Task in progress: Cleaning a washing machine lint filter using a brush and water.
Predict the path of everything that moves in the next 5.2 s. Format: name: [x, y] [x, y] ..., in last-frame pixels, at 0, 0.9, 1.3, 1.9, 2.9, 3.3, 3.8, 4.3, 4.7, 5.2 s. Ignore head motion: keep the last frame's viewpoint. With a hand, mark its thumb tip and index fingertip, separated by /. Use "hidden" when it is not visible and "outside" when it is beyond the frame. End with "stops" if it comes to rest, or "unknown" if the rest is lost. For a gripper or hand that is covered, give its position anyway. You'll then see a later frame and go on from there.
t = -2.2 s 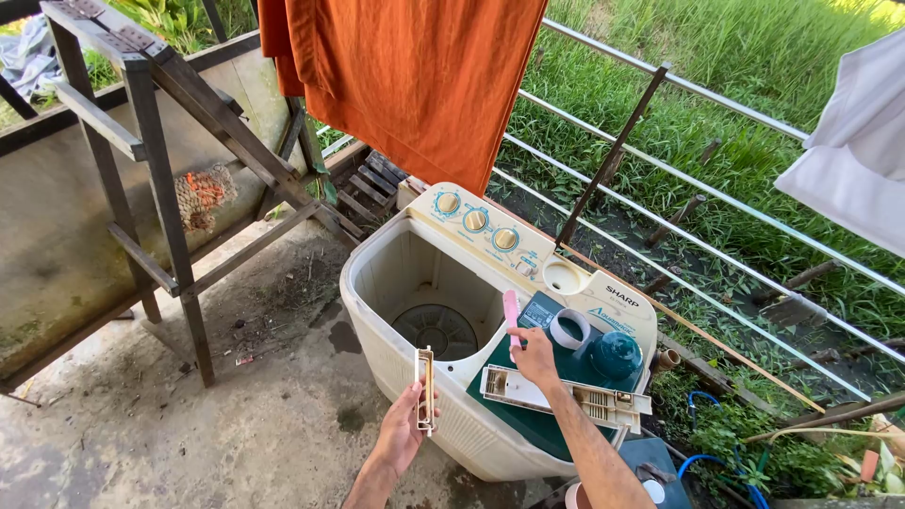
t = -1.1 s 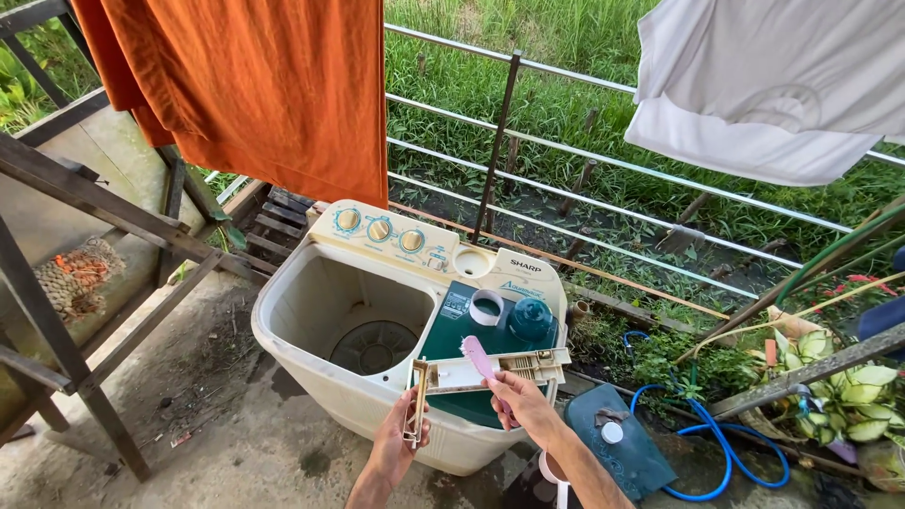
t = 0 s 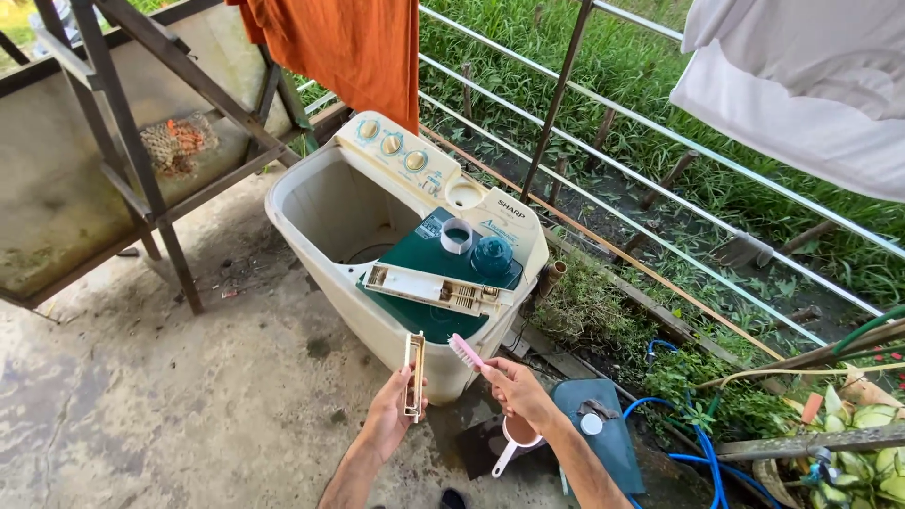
cream plastic lint filter frame: [414, 375] [398, 494] [413, 507] [478, 492] [487, 452] [484, 427] [484, 412] [489, 404] [492, 397] [483, 395]
pink scrub brush: [472, 358] [448, 470] [468, 495] [552, 479] [535, 442] [516, 426] [518, 418] [521, 410] [503, 415] [490, 421]
left hand: [403, 369]/[419, 365] outside/[397, 474] outside/[410, 483] [475, 502]/[472, 475] [489, 461]/[482, 446] [484, 431]/[480, 422] [482, 415]/[481, 408] [484, 400]/[492, 400] [487, 391]/[494, 398] [478, 391]/[478, 402]
right hand: [485, 368]/[476, 374] [462, 486]/[455, 481] outside [568, 499]/[556, 477] [539, 451]/[537, 439] [523, 436]/[518, 427] [520, 427]/[520, 429] [527, 415]/[525, 408] [508, 423]/[504, 413] [494, 432]/[492, 421]

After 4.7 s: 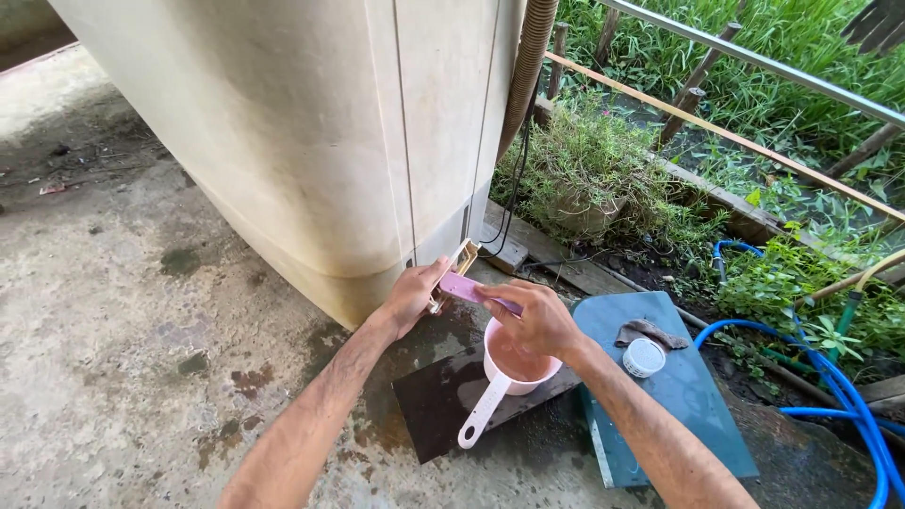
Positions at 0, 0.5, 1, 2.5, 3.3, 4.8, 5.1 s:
cream plastic lint filter frame: [454, 274] [437, 271] [432, 269] [439, 281] [426, 294] [433, 288] [435, 282]
pink scrub brush: [474, 291] [446, 308] [444, 302] [475, 267] [468, 285] [465, 293] [441, 326]
left hand: [443, 258]/[459, 279] [425, 261]/[427, 288] [419, 261]/[432, 278] [433, 268]/[448, 287] [424, 276]/[440, 268] [426, 279]/[436, 253] [424, 273]/[436, 256]
right hand: [486, 306]/[477, 288] [454, 329]/[452, 309] [458, 323]/[450, 310] [492, 292]/[485, 272] [484, 309]/[477, 294] [472, 313]/[468, 296] [452, 345]/[444, 328]

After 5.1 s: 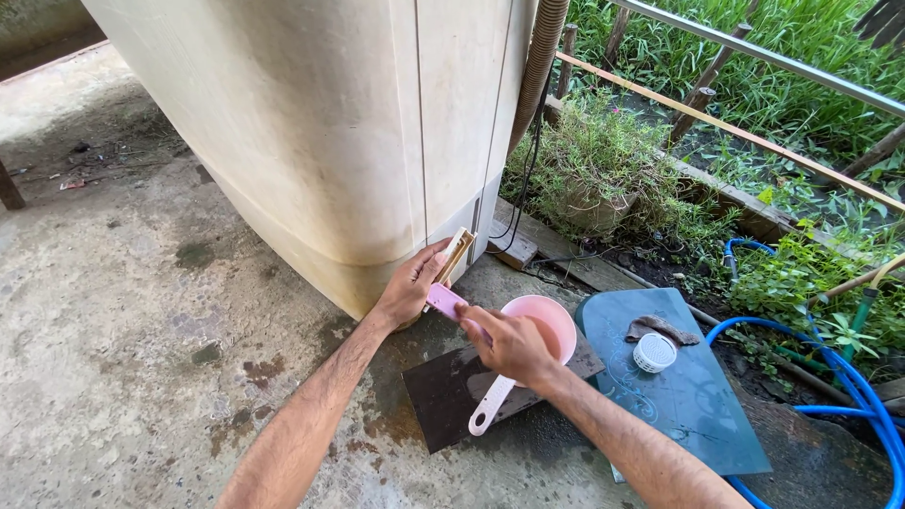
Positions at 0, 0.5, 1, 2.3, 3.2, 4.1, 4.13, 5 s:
cream plastic lint filter frame: [450, 266] [455, 265] [455, 269] [457, 283] [458, 275] [451, 265] [451, 265] [456, 255]
pink scrub brush: [455, 308] [479, 268] [486, 256] [513, 291] [515, 289] [519, 282] stops
left hand: [439, 256]/[450, 242] [453, 261]/[455, 242] [454, 261]/[449, 236] [462, 287]/[462, 271] [461, 279]/[464, 264] [454, 270]/[456, 253] [455, 270]/[456, 253] [462, 260]/[460, 243]
right hand: [466, 326]/[458, 310] [489, 292]/[485, 269] [496, 282]/[496, 255] [527, 305]/[517, 289] stops

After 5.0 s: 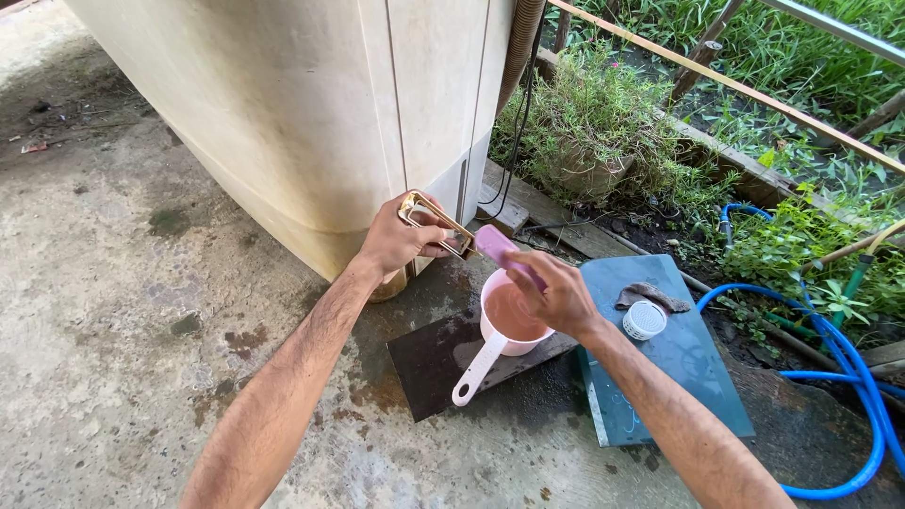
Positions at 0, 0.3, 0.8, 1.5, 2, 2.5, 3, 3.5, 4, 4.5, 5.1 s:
cream plastic lint filter frame: [437, 226] [436, 236] [439, 241] [439, 263] [461, 282] [465, 268] [471, 287] [444, 274] [435, 282] [417, 276] [401, 279]
pink scrub brush: [505, 253] [497, 256] [493, 265] [506, 306] [494, 324] [502, 283] [490, 300] [460, 304] [456, 280] [445, 305] [467, 270]
left hand: [442, 232]/[441, 214] [443, 245]/[443, 227] [446, 250]/[445, 236] [444, 265]/[440, 261] [469, 294]/[464, 273] [462, 266]/[473, 261] [457, 279]/[485, 277] [429, 267]/[448, 262] [420, 271]/[439, 282] [405, 278]/[421, 261] [413, 291]/[391, 268]
right hand: [511, 276]/[505, 259] [514, 276]/[501, 259] [502, 290]/[495, 270] [525, 322]/[510, 298] [509, 328]/[484, 328] [519, 294]/[506, 275] [525, 314]/[496, 298] [479, 326]/[459, 302] [472, 303]/[459, 281] [465, 318]/[447, 298] [476, 290]/[476, 253]

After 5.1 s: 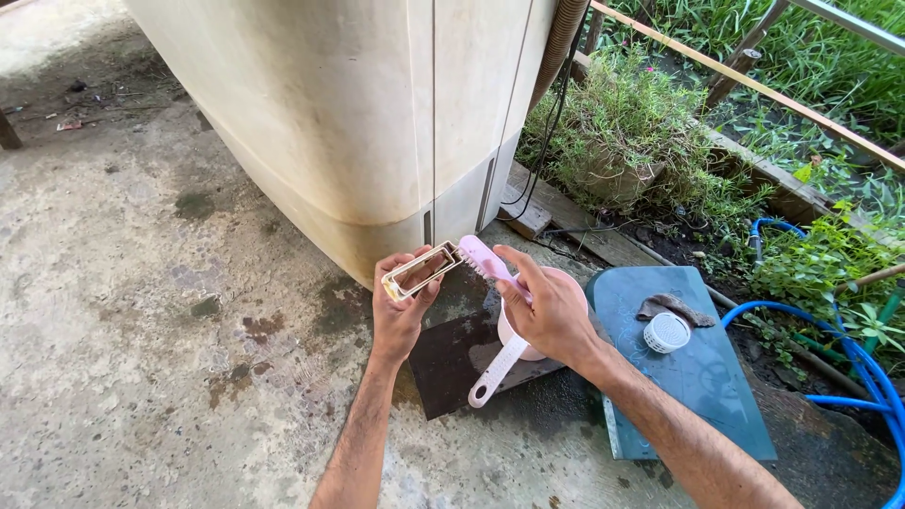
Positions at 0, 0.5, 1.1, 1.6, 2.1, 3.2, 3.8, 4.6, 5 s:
cream plastic lint filter frame: [423, 271] [445, 287] [426, 290] [435, 300] [438, 296] [446, 295] [452, 306] [434, 293] [442, 293]
pink scrub brush: [491, 266] [481, 277] [497, 268] [503, 291] [498, 286] [519, 276] [528, 316] [491, 293] [484, 291]
left hand: [434, 284]/[413, 259] [460, 304]/[440, 276] [426, 281]/[429, 275] [440, 289]/[443, 283] [439, 283]/[443, 279] [440, 282]/[444, 279] [452, 294]/[454, 292] [435, 283]/[441, 278] [442, 287]/[446, 276]
right hand: [499, 287]/[500, 250] [491, 301]/[486, 275] [514, 292]/[501, 266] [522, 308]/[502, 291] [515, 308]/[498, 285] [536, 305]/[528, 279] [549, 324]/[532, 317] [515, 320]/[495, 289] [503, 317]/[490, 293]

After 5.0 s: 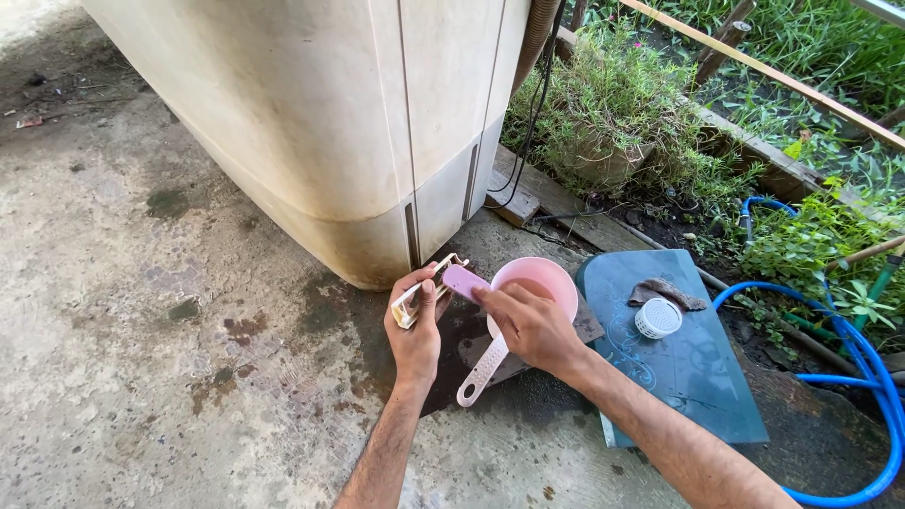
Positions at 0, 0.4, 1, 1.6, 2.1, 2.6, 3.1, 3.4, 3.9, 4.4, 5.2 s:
cream plastic lint filter frame: [427, 290] [427, 288] [426, 287] [421, 286] [427, 288] [427, 289] [440, 293] [445, 290] [453, 291] [451, 296] [435, 310]
pink scrub brush: [471, 287] [460, 305] [446, 310] [451, 300] [440, 319] [440, 322] [487, 293] [537, 301] [519, 313] [487, 294] [477, 288]
left hand: [427, 285]/[431, 272] [422, 283]/[426, 271] [408, 287]/[425, 278] [399, 290]/[417, 280] [401, 290]/[422, 281] [406, 291]/[425, 282] [425, 289]/[442, 281] [441, 287]/[446, 277] [439, 290]/[436, 273] [432, 282]/[460, 272] [429, 284]/[453, 291]
right hand: [491, 313]/[477, 288] [471, 331]/[461, 308] [465, 338]/[452, 318] [469, 326]/[457, 306] [455, 345]/[445, 325] [455, 350]/[446, 331] [501, 313]/[489, 293] [537, 307]/[543, 297] [536, 314]/[527, 313] [510, 317]/[493, 298] [498, 312]/[484, 287]

